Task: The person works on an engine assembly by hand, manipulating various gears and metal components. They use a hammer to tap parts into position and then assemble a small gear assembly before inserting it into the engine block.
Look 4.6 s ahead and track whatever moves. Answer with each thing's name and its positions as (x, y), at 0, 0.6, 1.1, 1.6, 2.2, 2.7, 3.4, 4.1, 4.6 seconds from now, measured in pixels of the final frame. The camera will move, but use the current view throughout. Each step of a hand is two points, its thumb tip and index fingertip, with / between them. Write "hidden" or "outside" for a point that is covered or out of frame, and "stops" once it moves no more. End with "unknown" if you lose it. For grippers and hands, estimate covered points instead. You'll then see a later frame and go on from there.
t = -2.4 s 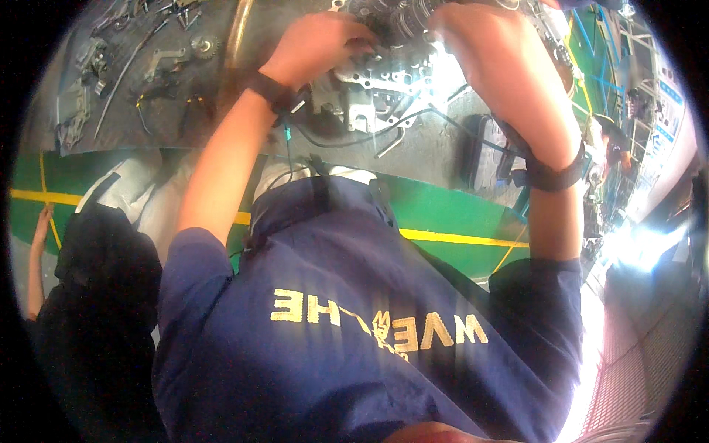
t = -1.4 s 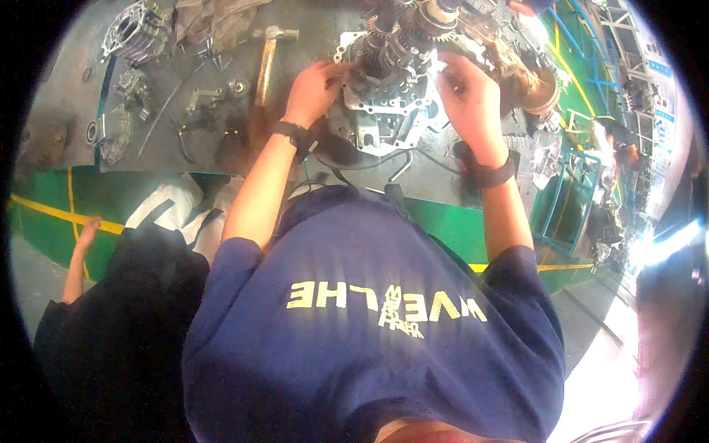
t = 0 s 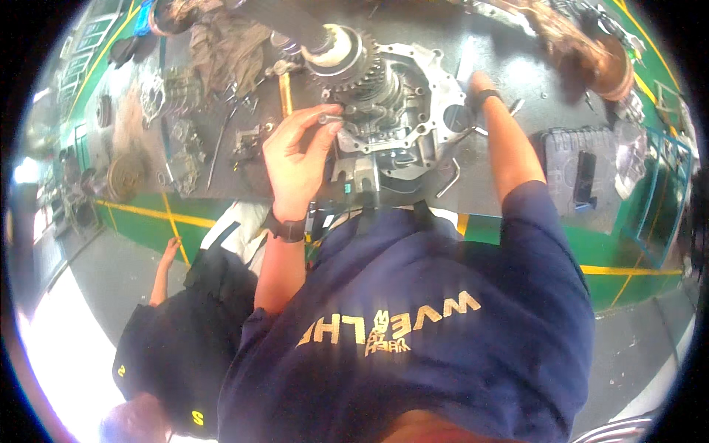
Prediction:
long flat steel bar: (466, 61) (490, 79) (491, 62) (491, 59) (539, 76) (313, 116) (355, 73) (408, 23) (350, 65)
left hand: (335, 126)/(332, 110) (332, 124)/(330, 107) (337, 117)/(337, 101) (331, 119)/(330, 102) (345, 120)/(347, 102) (363, 106)/(359, 88) (382, 137)/(364, 116) (385, 150)/(369, 122) (390, 143)/(379, 122)
right hand: (466, 94)/(471, 89) (483, 73)/(492, 76) (477, 71)/(489, 76) (479, 68)/(488, 70) (533, 132)/(543, 111) (394, 159)/(344, 137) (441, 151)/(400, 118) (456, 172)/(466, 167) (433, 167)/(393, 131)

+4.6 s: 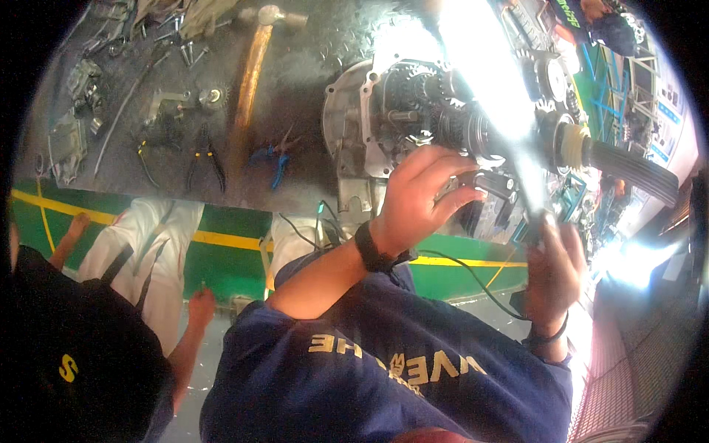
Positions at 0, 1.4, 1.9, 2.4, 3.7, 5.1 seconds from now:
long flat steel bar: (504, 105) (493, 121) (488, 138) (554, 214) (443, 147) (441, 150)
left hand: (473, 197)/(467, 168) (461, 186)/(461, 167) (450, 179)/(453, 164) (382, 110)/(385, 90) (283, 302)/(285, 299) (321, 308)/(318, 304)
right hand: (526, 243)/(528, 213) (539, 247)/(552, 221) (525, 240)/(533, 210) (517, 253)/(536, 233) (431, 181)/(443, 173) (434, 180)/(438, 171)

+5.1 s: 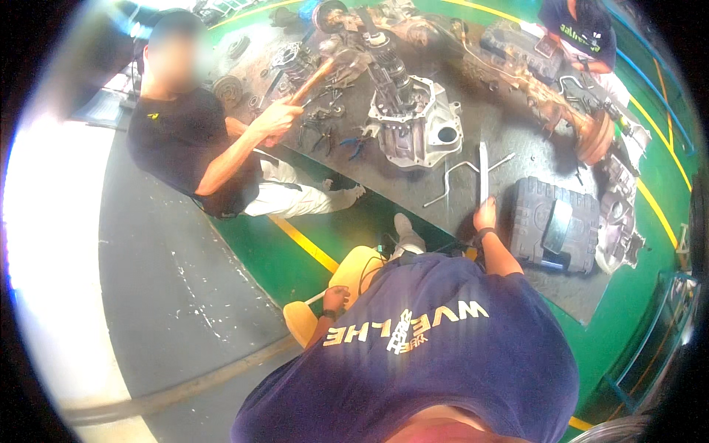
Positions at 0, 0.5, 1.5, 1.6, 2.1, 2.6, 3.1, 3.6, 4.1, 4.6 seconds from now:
long flat steel bar: (484, 176) (483, 173) (477, 173) (489, 178) (499, 195) (498, 202) (484, 207) (486, 203) hidden hidden
left hand: (346, 290)/(347, 288) (346, 280)/(347, 281) (352, 211)/(354, 211) (356, 180)/(358, 179) (364, 99)/(366, 95) (386, 113)/(390, 108) (393, 105)/(398, 94) (395, 104)/(398, 97) (396, 107)/(397, 103) (394, 103)/(398, 96)
right hand: (483, 207)/(487, 200) (484, 204)/(488, 199) (491, 210)/(498, 204) (491, 217)/(498, 210) (487, 216)/(494, 221) (480, 227)/(489, 229) (466, 218)/(480, 220) (465, 215)/(478, 213) stops

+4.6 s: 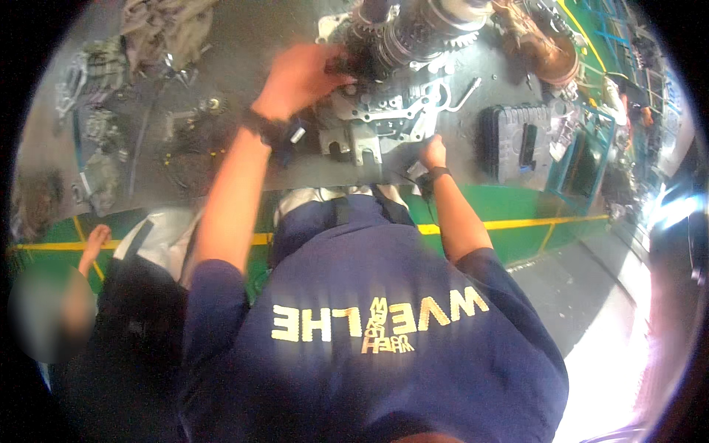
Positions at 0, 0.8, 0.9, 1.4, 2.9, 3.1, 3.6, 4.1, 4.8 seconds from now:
long flat steel bar: hidden (437, 110) (436, 110) (434, 110) (451, 87) (450, 96) (457, 91) (459, 154) (459, 154)
aluminium gearbox housing with gear shafts: (385, 94) (385, 94) (385, 94) (385, 94) (385, 94) (385, 94) (385, 94) (385, 94) (383, 58)
left hand: (352, 78)/(350, 59) (383, 59)/(378, 41) (383, 60)/(378, 44) (373, 56)/(366, 37) (286, 196)/(277, 184) (283, 199)/(277, 189) (290, 149)/(284, 139) (313, 103)/(292, 83) (316, 41)/(331, 20)
right hand: (423, 145)/(434, 141) (428, 142)/(434, 139) (428, 143)/(433, 138) (427, 142)/(430, 138) (442, 132)/(451, 121) (439, 157)/(451, 145) (449, 103)/(453, 96) (452, 90)/(458, 71) (455, 63)/(464, 50)

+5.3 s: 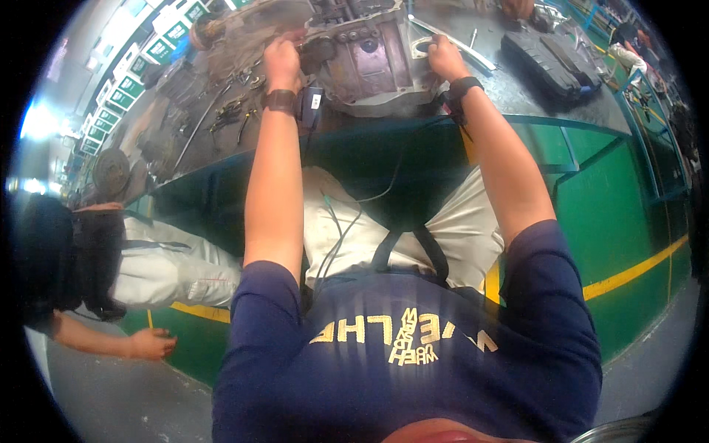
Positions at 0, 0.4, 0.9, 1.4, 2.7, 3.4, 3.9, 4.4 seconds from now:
aluminium gearbox housing with gear shafts: (368, 61) (361, 68) (378, 74) (377, 70) (379, 65) (365, 48) stops
small gear on a short steel shaft: (256, 83) (256, 83) (256, 83) (256, 83) (256, 83) (256, 83) (236, 81) outside
left hand: (289, 44)/(302, 30) (278, 59)/(289, 44) (298, 75)/(300, 70) (294, 52)/(299, 46) (297, 66)/(309, 47) (180, 123)/(182, 121) (249, 80)/(240, 77) (169, 14)/(180, 7)
right hand: (430, 42)/(435, 35) (414, 44)/(429, 38) outside outside unknown

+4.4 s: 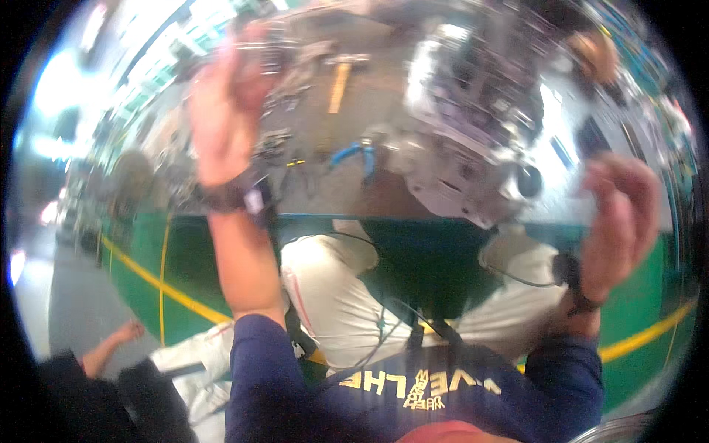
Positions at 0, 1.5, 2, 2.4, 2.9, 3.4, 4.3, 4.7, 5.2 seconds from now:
small gear on a short steel shaft: (264, 53) (466, 224) (473, 213) (472, 231) (467, 228) (469, 222) (460, 201) (466, 200) (470, 211)
left hand: (228, 47)/(242, 35) (434, 208)/(456, 190) (453, 230)/(458, 177) (463, 256)/(472, 209) (447, 233)/(457, 199) (456, 220)/(453, 180) (412, 170)/(443, 174) (410, 171)/(459, 185) (462, 238)/(455, 167)
right hand: (609, 197)/(614, 158) (484, 238)/(473, 204) (503, 212)/(476, 199) (504, 207)/(466, 215) (496, 210)/(463, 224) (500, 212)/(478, 230) (525, 218)/(481, 205) (513, 229)/(491, 196) (499, 215)/(478, 199)

